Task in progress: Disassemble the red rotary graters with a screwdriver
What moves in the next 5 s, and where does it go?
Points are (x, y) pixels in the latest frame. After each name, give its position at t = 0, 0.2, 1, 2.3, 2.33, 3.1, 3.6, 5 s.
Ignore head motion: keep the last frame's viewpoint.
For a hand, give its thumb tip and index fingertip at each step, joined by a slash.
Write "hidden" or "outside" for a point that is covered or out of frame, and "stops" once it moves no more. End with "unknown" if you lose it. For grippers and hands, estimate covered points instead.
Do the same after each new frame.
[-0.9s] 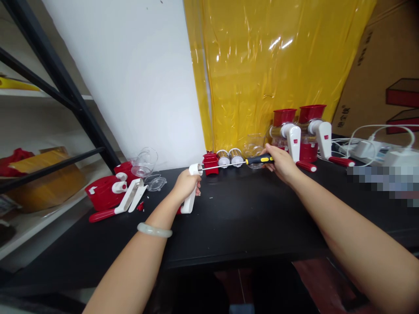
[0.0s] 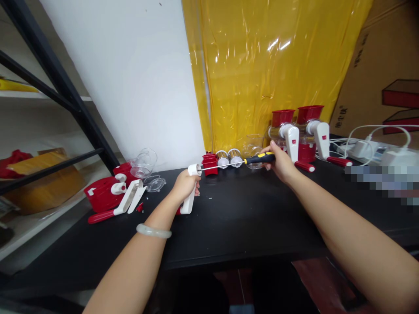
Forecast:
white crank arm with red grip: (189, 195) (189, 195) (189, 195) (189, 195) (189, 195) (190, 196) (189, 195) (202, 186)
left hand: (201, 180)/(198, 177) (201, 180)/(199, 177) (201, 179)/(199, 177) (201, 179)/(199, 176) (201, 179)/(198, 176) (202, 179)/(199, 177) (202, 178)/(200, 177) (211, 195)/(209, 189)
right hand: (266, 145)/(266, 156) (262, 152)/(265, 154) (266, 143)/(263, 157) (265, 150)/(266, 150) (266, 148)/(265, 150) (257, 149)/(262, 154) (262, 147)/(267, 151) (260, 156)/(264, 158)

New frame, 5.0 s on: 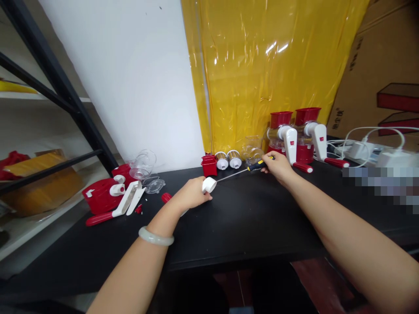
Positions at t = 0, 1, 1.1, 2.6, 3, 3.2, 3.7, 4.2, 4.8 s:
black and yellow screwdriver: (249, 168) (245, 179) (245, 180) (226, 186) stops
white crank arm with red grip: (202, 188) (197, 184) (198, 183) (207, 177) (207, 175) (205, 172) (180, 182) (191, 197) (196, 200)
white crank cover strip: hidden hidden hidden hidden hidden hidden (219, 172) (218, 184) (218, 182)
left hand: (210, 196)/(208, 190) (197, 165)/(202, 169) (197, 166)/(203, 170) (214, 175)/(212, 175) (214, 171)/(211, 170) (212, 168)/(210, 169) (185, 155)/(190, 165) (207, 177)/(202, 179) (212, 187)/(209, 179)
right hand: (258, 157)/(263, 159) (253, 181)/(252, 176) (242, 174)/(242, 173) (210, 177)/(212, 183) (209, 174)/(214, 179) (210, 172)/(215, 179) (229, 158)/(234, 166) (223, 166)/(230, 175) (225, 166)/(230, 174)

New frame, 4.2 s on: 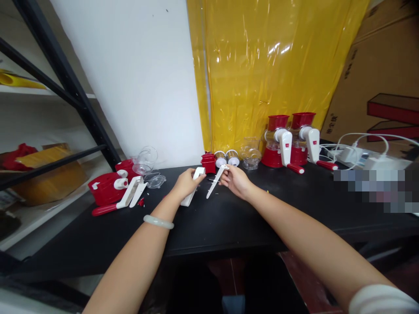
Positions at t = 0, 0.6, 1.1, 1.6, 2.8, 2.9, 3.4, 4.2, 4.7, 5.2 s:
white crank arm with red grip: (191, 192) (196, 196) (196, 193) (196, 193) (196, 193) (196, 193) (200, 193) stops
white crank cover strip: (216, 181) (216, 180) (214, 171) (136, 183) (202, 182) (203, 181) (207, 182) stops
left hand: (206, 175)/(201, 176) (210, 184)/(208, 176) (214, 179)/(213, 179) (141, 183)/(132, 189) (200, 194)/(199, 191) (199, 192)/(200, 190) (207, 188)/(205, 190) (210, 190)/(209, 188) stops
right hand: (222, 165)/(227, 173) (223, 165)/(227, 172) (224, 163)/(225, 170) (222, 162)/(222, 171) (221, 164)/(222, 172) (219, 167)/(220, 175) (213, 186)/(210, 186) stops

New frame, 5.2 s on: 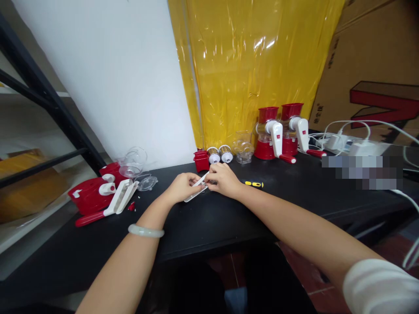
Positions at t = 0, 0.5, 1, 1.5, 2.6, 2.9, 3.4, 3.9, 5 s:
right hand: (207, 183)/(207, 184) (207, 183)/(207, 183) (207, 184)/(206, 183) (205, 185)/(205, 185) (213, 190)/(207, 190) (211, 180)/(209, 177) (209, 183)/(207, 176) (210, 185)/(207, 178) (210, 187)/(208, 183)

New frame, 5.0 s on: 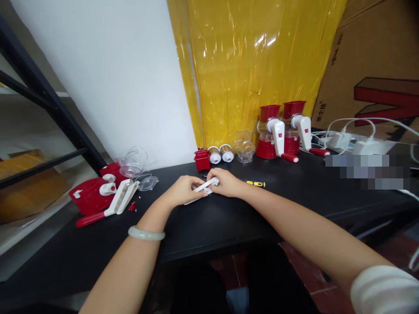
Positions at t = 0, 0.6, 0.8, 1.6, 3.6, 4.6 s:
white crank arm with red grip: (195, 197) (195, 196) (195, 195) (118, 200) (110, 209) (110, 209)
white crank cover strip: (206, 184) (206, 184) (205, 181) (122, 186) (124, 196) (124, 196)
clear plastic grater housing: (245, 147) (245, 147) (245, 147) (245, 147) (246, 146) (202, 163)
left hand: (208, 195)/(209, 189) (208, 194)/(206, 191) (207, 191)/(204, 190) (130, 191)/(115, 200) (191, 174)/(190, 177) (201, 179)/(190, 159)
right hand: (211, 187)/(209, 183) (212, 187)/(209, 183) (210, 183)/(208, 177) (209, 179)/(206, 168) (240, 148)/(251, 140) (212, 172)/(211, 150)

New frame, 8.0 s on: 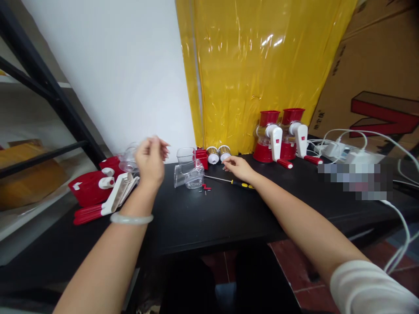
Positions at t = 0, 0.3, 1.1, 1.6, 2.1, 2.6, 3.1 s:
black and yellow screwdriver: (232, 181) (232, 181) (233, 183) (231, 162) (227, 159) (225, 163) (224, 163)
clear plastic grater housing: (189, 171) (189, 171) (187, 166) (166, 155) (167, 155) (163, 158) (163, 157)
right hand: (225, 165)/(223, 166) (226, 167)/(226, 169) (237, 188)/(240, 184) (231, 168)/(238, 163) (228, 166)/(235, 161) (226, 169)/(233, 164) (226, 170)/(232, 166)

